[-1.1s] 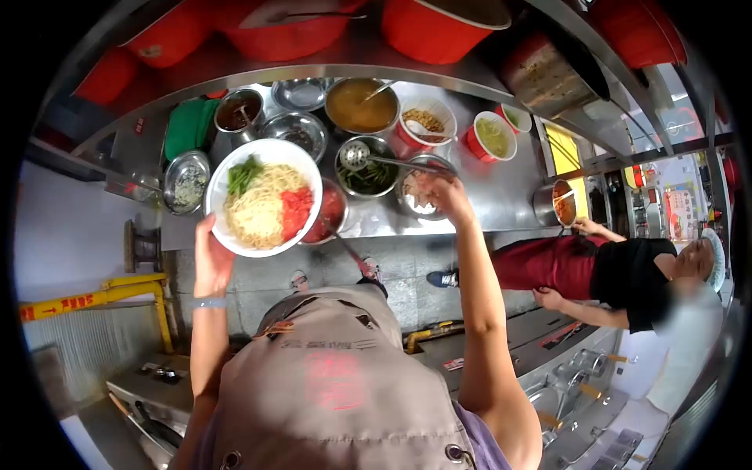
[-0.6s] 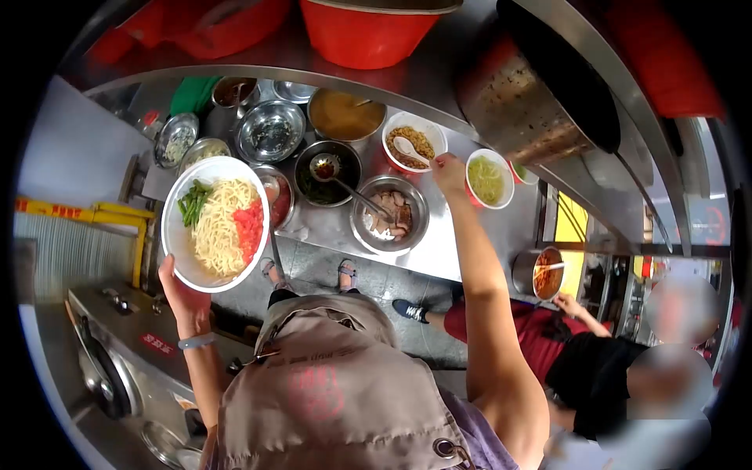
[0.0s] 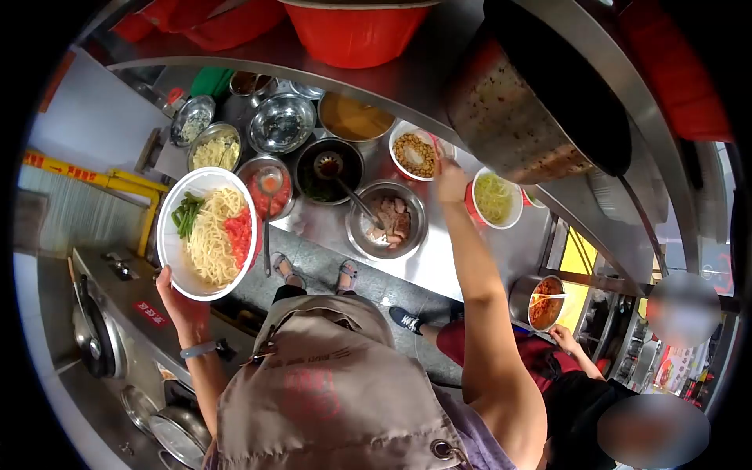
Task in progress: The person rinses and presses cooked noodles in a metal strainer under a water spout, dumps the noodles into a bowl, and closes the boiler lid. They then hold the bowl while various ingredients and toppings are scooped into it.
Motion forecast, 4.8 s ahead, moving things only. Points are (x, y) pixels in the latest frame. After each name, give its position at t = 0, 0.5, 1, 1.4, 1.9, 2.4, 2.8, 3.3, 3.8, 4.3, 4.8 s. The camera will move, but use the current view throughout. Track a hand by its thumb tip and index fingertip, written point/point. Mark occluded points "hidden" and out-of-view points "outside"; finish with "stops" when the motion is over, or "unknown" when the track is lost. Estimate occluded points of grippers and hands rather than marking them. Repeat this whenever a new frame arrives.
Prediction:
white bowl of noodles: (208, 233) (215, 220) (216, 216) (219, 212) (295, 174) (351, 158) (340, 155) (252, 189) (229, 213) (228, 214) (234, 209)
white plastic spoon: (421, 157) (423, 172) (419, 174) (412, 172) (435, 161) (391, 178) (426, 157) (418, 170) (412, 167) stops
metal sauce ladle: (376, 104) (376, 104) (376, 104) (376, 104) (376, 104) (376, 104) (376, 104) (376, 104) (362, 108) (370, 121) (369, 126)
left hand: (163, 264)/(183, 241) (167, 250)/(189, 227) (168, 247)/(189, 223) (169, 245)/(192, 220) (254, 205)/(270, 191) (318, 190)/(326, 180) (305, 192)/(314, 175) (225, 233)/(236, 213) (206, 258)/(218, 240) (205, 257)/(217, 238) (209, 254)/(223, 234)
right hand: (440, 158)/(444, 157) (434, 186)/(435, 180) (430, 184)/(432, 181) (426, 175)/(424, 180) (461, 176)/(459, 178) (436, 210)/(433, 199) (455, 199)/(453, 188) (439, 156)/(449, 159) (391, 91)/(386, 96) (395, 108)/(389, 113) (395, 109)/(390, 113)

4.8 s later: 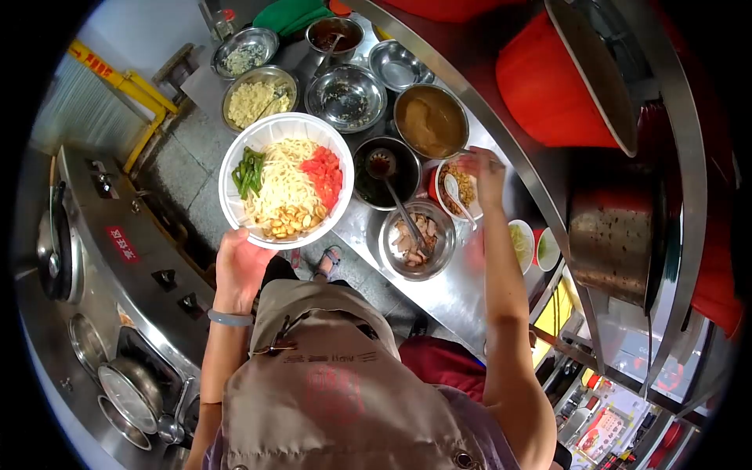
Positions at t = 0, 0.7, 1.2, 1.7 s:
white bowl of noodles: (287, 180) (291, 180) (301, 174) (302, 172)
left hand: (242, 226)/(258, 202) (247, 222)/(263, 197) (254, 216)/(270, 193) (256, 208)/(272, 188)
right hand: (477, 142)/(467, 142) (471, 169)/(466, 161) (467, 159)/(461, 154) (502, 181)/(492, 171)

